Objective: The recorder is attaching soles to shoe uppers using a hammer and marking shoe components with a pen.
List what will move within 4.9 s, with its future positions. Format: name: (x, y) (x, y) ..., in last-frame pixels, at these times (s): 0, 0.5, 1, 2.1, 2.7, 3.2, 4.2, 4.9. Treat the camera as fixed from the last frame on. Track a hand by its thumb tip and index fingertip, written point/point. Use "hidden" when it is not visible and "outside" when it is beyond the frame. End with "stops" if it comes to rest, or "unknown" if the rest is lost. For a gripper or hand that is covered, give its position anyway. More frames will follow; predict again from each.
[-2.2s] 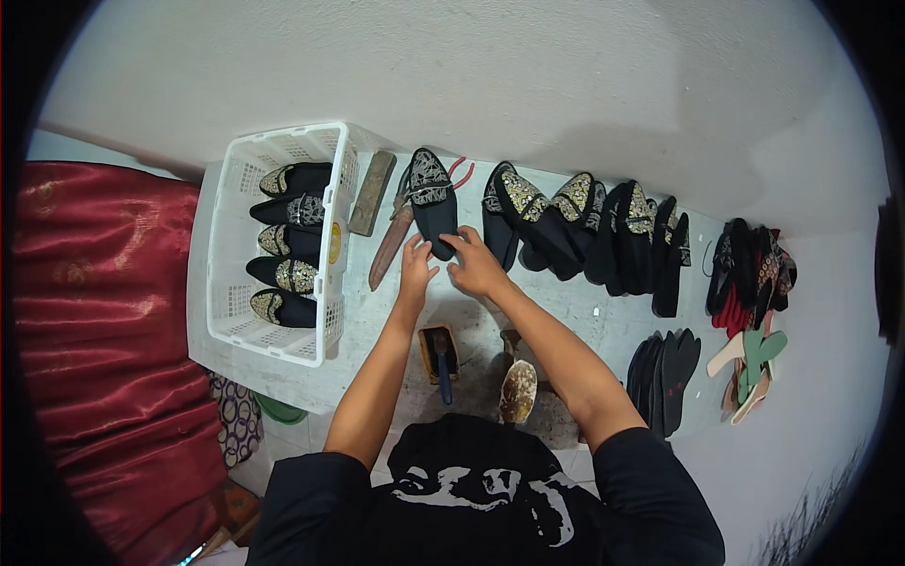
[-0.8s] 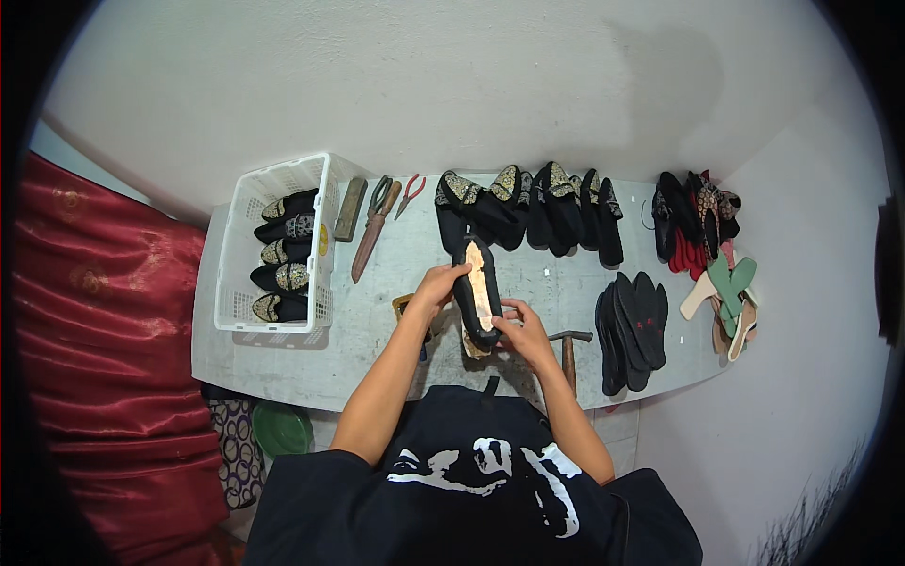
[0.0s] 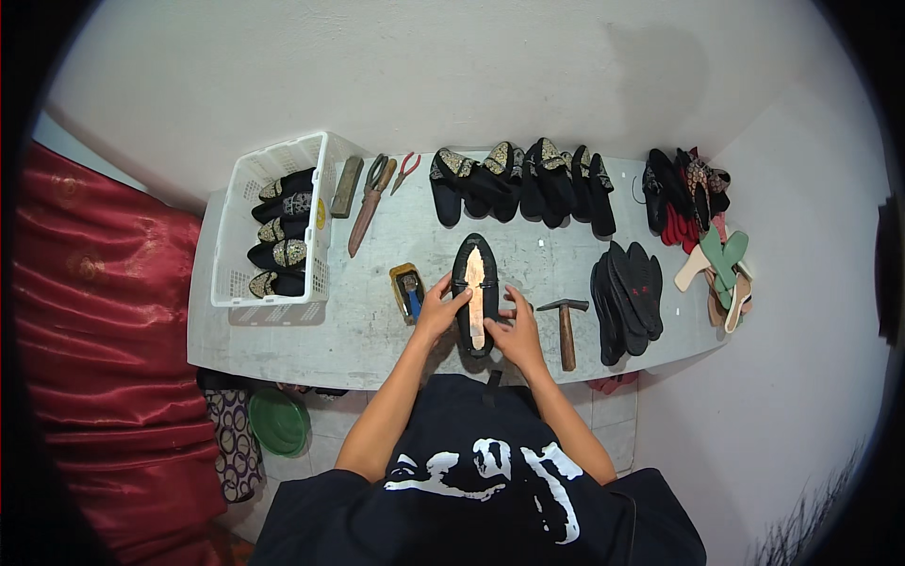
black rubber sole: (642, 290) (642, 290) (642, 290) (642, 290) (633, 290) (655, 279) (476, 288) (482, 292)
left hand: (470, 290)/(461, 273) (475, 287)/(459, 264) (474, 295)/(454, 260) (559, 290)/(560, 274) (626, 260)/(628, 240) (646, 239)/(649, 224) (473, 231)/(478, 222) (481, 237)/(484, 226)
right hand: (485, 325)/(506, 290) (490, 303)/(501, 271) (492, 303)/(502, 276) (585, 349)/(591, 332) (638, 328)/(650, 313) (654, 326)/(666, 309) (480, 352)/(491, 338) (473, 353)/(497, 331)

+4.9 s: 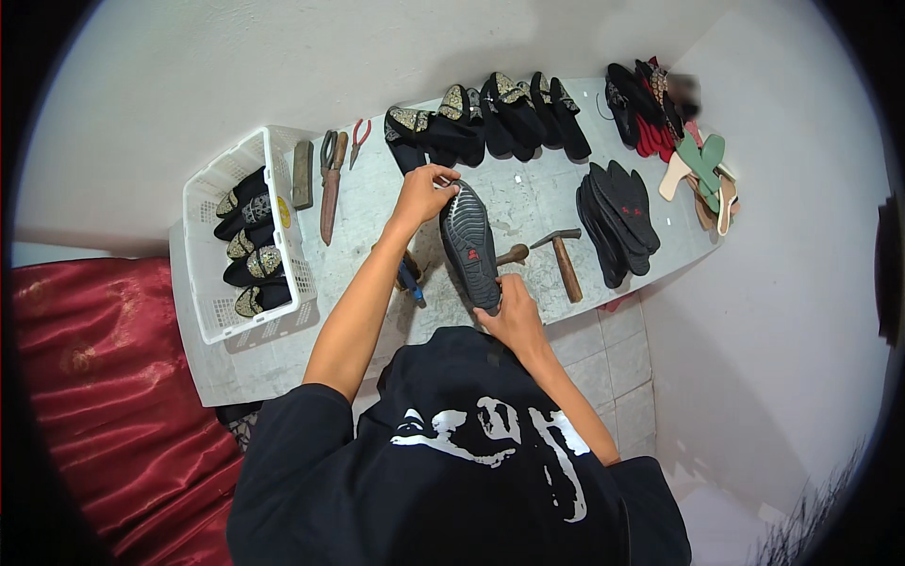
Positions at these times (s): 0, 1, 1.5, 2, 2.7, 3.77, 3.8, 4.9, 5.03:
black rubber sole: (472, 246) (456, 269) (398, 341) (406, 322) stops
blue-handled glue brush: (412, 284) (412, 284) (412, 284) (412, 284) (406, 272) (397, 332) (397, 332) (388, 339) (384, 342)
left hand: (456, 190)/(455, 177) (364, 273)/(356, 257) (350, 348)/(350, 339) (372, 336)/(369, 323) (365, 339)/(366, 331) (372, 342)/(373, 334) (372, 342)/(373, 334) (384, 345)/(379, 337) (383, 346)/(378, 337)
right hand: (479, 311)/(498, 282) (513, 295)/(510, 268) (447, 337)/(444, 332) (461, 314)/(451, 304) (405, 279)/(403, 265) (389, 332)/(398, 325) (390, 331)/(399, 323) (382, 336)/(386, 331) (379, 340)/(383, 333)

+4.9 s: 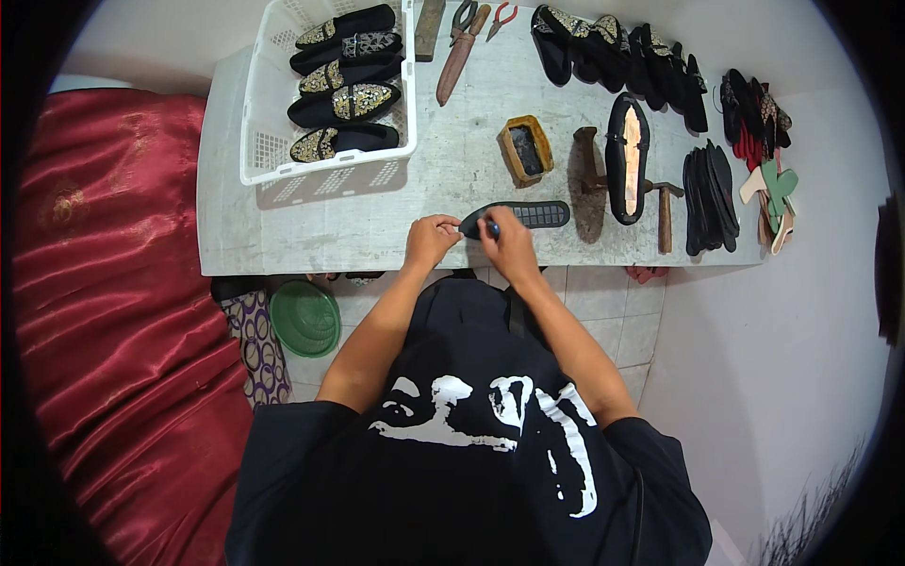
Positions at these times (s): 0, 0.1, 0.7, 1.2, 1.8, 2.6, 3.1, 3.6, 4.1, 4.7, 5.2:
blue-handled glue brush: (491, 226) (485, 229) (521, 212) (507, 215) (519, 203) (500, 211) (495, 211) (477, 240) (478, 232) stops
right hand: (485, 221)/(493, 217) (481, 225)/(488, 218) (505, 209)/(510, 205) (493, 216)/(496, 212) (498, 203)/(505, 203) (491, 212)/(493, 205) (486, 220)/(487, 210) (481, 249)/(472, 236) (469, 235)/(469, 229) stops

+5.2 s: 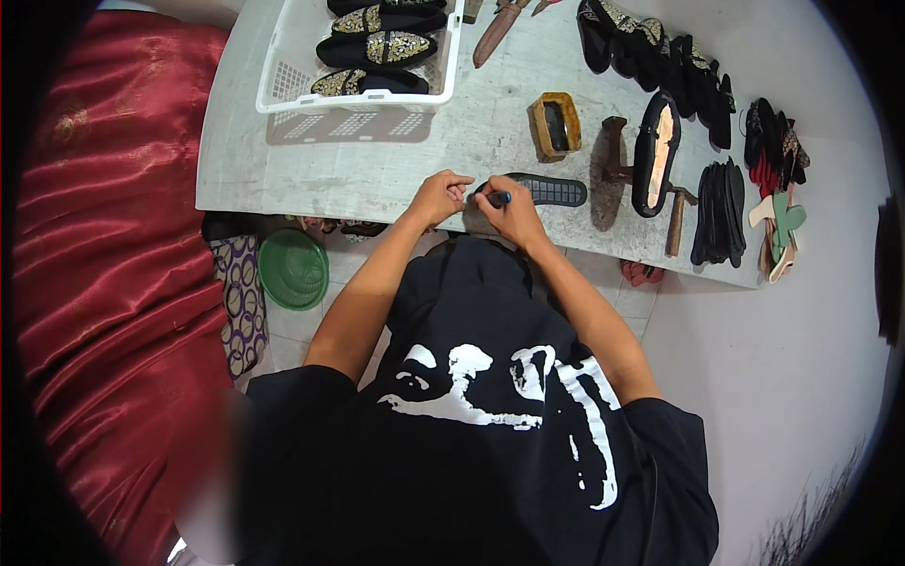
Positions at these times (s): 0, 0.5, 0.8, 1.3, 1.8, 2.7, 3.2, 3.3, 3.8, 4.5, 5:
black rubber sole: (530, 191) (531, 192) (534, 190) (535, 189) (535, 190) (536, 192) (535, 192) (535, 192) (537, 190) (542, 191) (503, 189)
blue-handled glue brush: (496, 198) (531, 211) (515, 209) (514, 212) (518, 207) (542, 201) (560, 187) (561, 182) (543, 193) (575, 194) (511, 187)
left hand: (462, 207)/(472, 182) (475, 210)/(477, 188) (473, 208)/(476, 187) (473, 206)/(476, 187) (474, 207)/(475, 189) (475, 207)/(477, 189) (477, 205)/(478, 188) (477, 205)/(478, 188) (482, 215)/(482, 187) (503, 216)/(509, 177) (476, 213)/(480, 170)
right hand: (482, 194)/(493, 193) (516, 207)/(525, 208) (505, 208)/(515, 206) (511, 210)/(520, 209) (507, 205)/(516, 205) (529, 196)/(537, 197) (545, 184)/(550, 188) (546, 178)/(552, 181) (533, 187)/(540, 190) (563, 185)/(569, 190) (502, 189)/(508, 182)

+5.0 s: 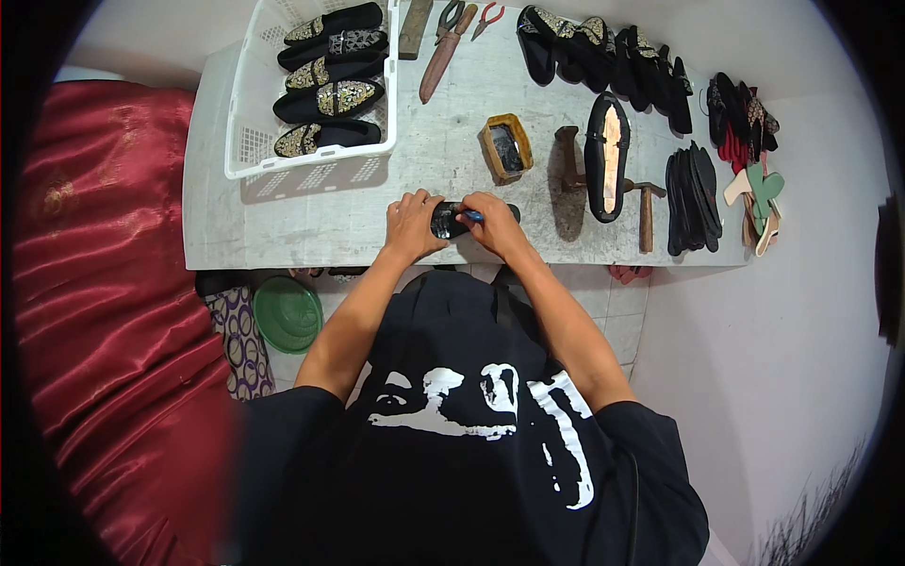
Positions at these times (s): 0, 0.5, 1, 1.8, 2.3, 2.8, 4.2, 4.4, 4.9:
blue-handled glue brush: (470, 215) (485, 217) (515, 211) (522, 218) (525, 215) (532, 222) (542, 220) (543, 229) (532, 237)
right hand: (462, 218)/(466, 210) (482, 220)/(485, 211) (507, 214)/(515, 210) (512, 217)/(521, 216) (515, 213)/(524, 213) (522, 218)/(532, 221) (531, 215)/(542, 222) (530, 221)/(540, 228) (520, 230)/(531, 236)

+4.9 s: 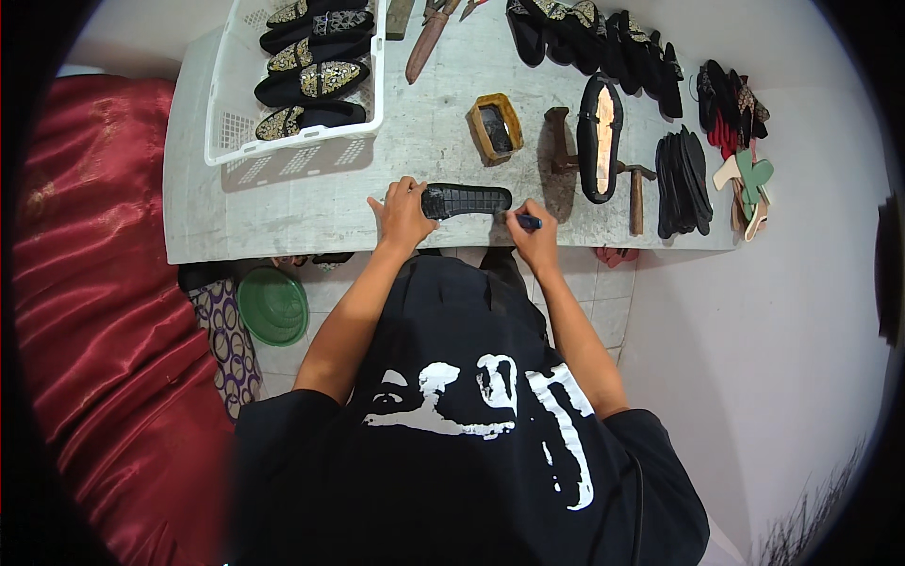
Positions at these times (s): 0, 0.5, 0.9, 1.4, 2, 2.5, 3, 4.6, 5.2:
blue-handled glue brush: (523, 219) (542, 202) (528, 207) (530, 209) (517, 216) (458, 229) (486, 216) (520, 194) (523, 193)
left hand: (436, 228)/(424, 188) (436, 228)/(424, 188) (435, 228)/(423, 189) (436, 228)/(424, 188) (434, 227)/(423, 188) (433, 228)/(423, 188) (427, 234)/(422, 190) (423, 230)/(415, 219) (424, 230)/(414, 219)
right hand: (511, 212)/(522, 218) (529, 196)/(535, 206) (520, 201)/(529, 210) (521, 202)/(530, 210) (509, 207)/(518, 208) (449, 224)/(456, 222) (479, 207)/(489, 209) (503, 191)/(511, 193) (507, 191)/(513, 184)

